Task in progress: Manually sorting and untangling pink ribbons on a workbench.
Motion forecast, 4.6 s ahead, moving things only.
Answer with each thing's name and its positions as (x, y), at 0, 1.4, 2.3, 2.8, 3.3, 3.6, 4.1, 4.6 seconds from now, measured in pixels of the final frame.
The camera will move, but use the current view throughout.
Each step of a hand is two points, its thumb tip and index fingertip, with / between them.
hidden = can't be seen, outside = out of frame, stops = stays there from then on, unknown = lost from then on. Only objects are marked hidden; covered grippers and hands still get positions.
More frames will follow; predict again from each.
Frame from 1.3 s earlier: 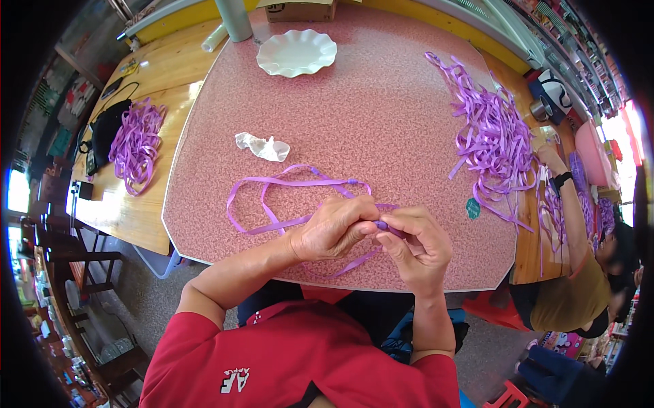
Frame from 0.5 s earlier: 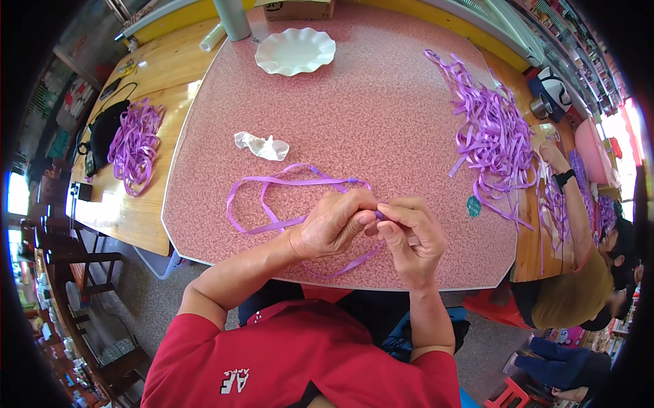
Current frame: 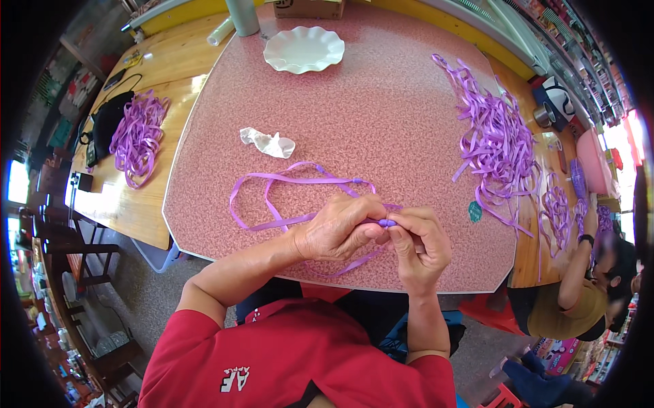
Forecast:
left hand: (383, 237)/(381, 218) (375, 205)/(383, 212) (385, 231)/(383, 217) (379, 250)/(379, 234) (378, 225)/(384, 225) (378, 230)/(384, 221) (373, 213)/(364, 211) (372, 193)/(370, 185)
right hand: (390, 229)/(392, 218) (385, 221)/(393, 210) (389, 231)/(395, 221) (376, 246)/(387, 235) (377, 231)/(388, 220) (382, 235)/(392, 219) (390, 234)/(393, 219) (482, 154)/(482, 145)

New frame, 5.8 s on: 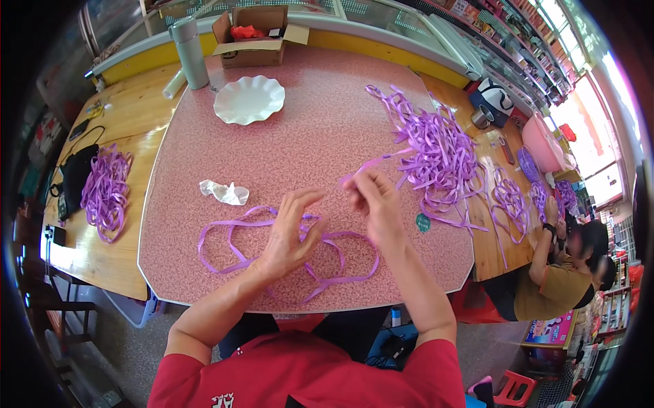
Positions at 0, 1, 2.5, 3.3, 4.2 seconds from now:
purple ribbon with clasp: (380, 159) (370, 199) (368, 203) stops
left hand: (322, 222)/(321, 207) (323, 220)/(316, 221) (302, 194)/(313, 223) (316, 216)/(318, 228) (317, 227)/(310, 225)
right hand: (359, 176)/(353, 181) (323, 228)/(321, 209) (325, 220)/(322, 215) (323, 225)/(322, 218) (326, 230)/(324, 226)

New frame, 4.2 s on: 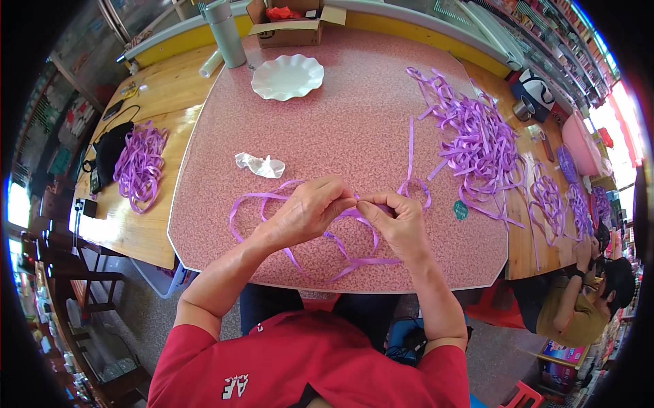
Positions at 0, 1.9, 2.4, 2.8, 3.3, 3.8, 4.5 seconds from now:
left hand: (352, 204)/(345, 201) (350, 205)/(354, 203) (350, 187)/(359, 191) (353, 195)/(360, 198) (354, 193)/(352, 191) (356, 191)/(356, 189) (357, 187)/(362, 196)
right hand: (360, 208)/(359, 203) (366, 194)/(362, 204) (364, 205)/(368, 203) (366, 207)/(366, 201) (364, 193)/(368, 188) (365, 194)/(365, 191) (369, 191)/(373, 186)

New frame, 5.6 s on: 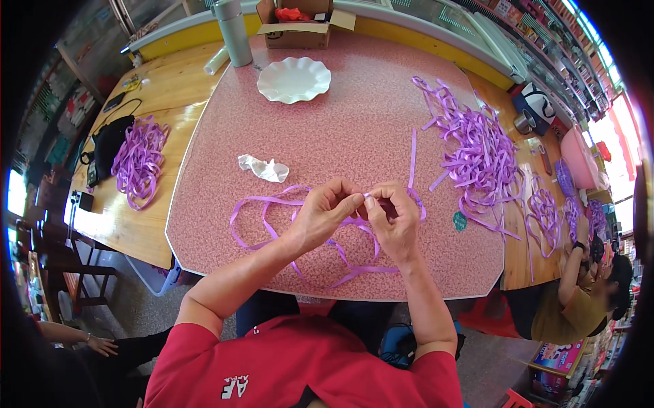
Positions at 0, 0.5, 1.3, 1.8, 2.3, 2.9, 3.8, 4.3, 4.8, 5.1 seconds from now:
left hand: (362, 199)/(364, 197) (355, 190)/(355, 189) (354, 197)/(354, 189) (358, 198)/(353, 191) (360, 205)/(355, 195) (359, 202)/(356, 194) (359, 209)/(356, 203) (364, 211)/(359, 207) (367, 226)/(372, 207) (351, 240)/(349, 233)
right hand: (370, 200)/(371, 198) (367, 193)/(367, 192) (368, 191)/(364, 192) (369, 193)/(365, 191) (370, 197)/(367, 195) (369, 198)/(366, 194) (371, 211)/(371, 207) (372, 212)/(373, 208) (384, 220)/(385, 218) (372, 234)/(377, 232)

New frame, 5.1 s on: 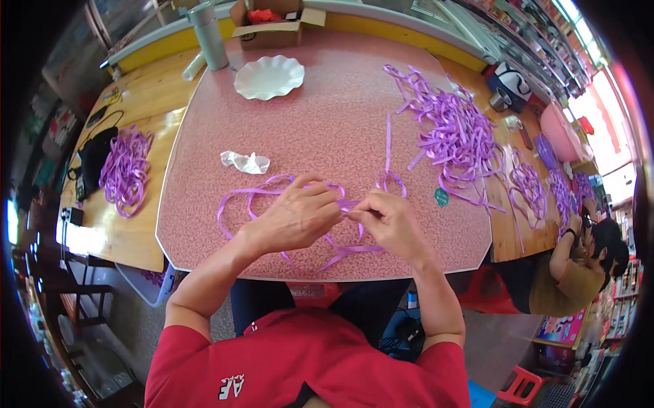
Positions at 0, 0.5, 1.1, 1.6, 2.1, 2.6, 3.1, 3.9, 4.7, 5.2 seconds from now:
purple ribbon with clasp: (387, 177) (397, 178) (362, 201) (359, 213) (346, 226) (342, 221) (344, 222) (357, 218) (360, 215) (359, 212)
left hand: (335, 222)/(332, 215) (392, 215)/(398, 197) (272, 193)/(274, 188) (330, 213)/(333, 205) (321, 201)/(320, 198) (318, 190)/(316, 192) (342, 182)/(341, 201) (340, 186)/(338, 197) (343, 189)/(345, 194) (341, 186)/(341, 180)
right hand: (355, 213)/(360, 212) (411, 204)/(407, 204) (487, 198)/(482, 196) (343, 210)/(344, 189) (331, 200)/(329, 193) (338, 194)/(336, 190) (346, 196)/(347, 191) (354, 194)/(354, 188) (372, 187)/(368, 183) (356, 189)/(353, 190)

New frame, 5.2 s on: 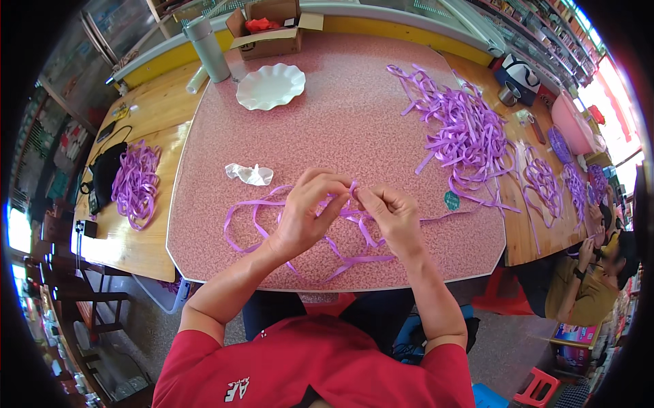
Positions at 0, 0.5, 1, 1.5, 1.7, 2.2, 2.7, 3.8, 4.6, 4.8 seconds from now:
purple ribbon with clasp: (363, 221) (359, 223) (346, 212) (348, 216) (348, 220) (350, 219) stops
left hand: (343, 196)/(343, 189) (344, 206)/(340, 197) (335, 184)/(338, 187) (339, 192)/(343, 194) (338, 195)/(342, 194) (341, 190)/(343, 187) (339, 191)/(336, 181) (336, 194)/(333, 186) (339, 189)/(337, 185) (337, 188)/(336, 183)
right hand: (359, 198)/(357, 199) (352, 189)/(346, 192) (351, 200)/(349, 196) (348, 202)/(347, 198) (350, 198)/(352, 195) (352, 189)/(351, 187) (355, 186)/(350, 189) (352, 183)/(348, 187) (350, 185)/(348, 182) (348, 188)/(346, 183)

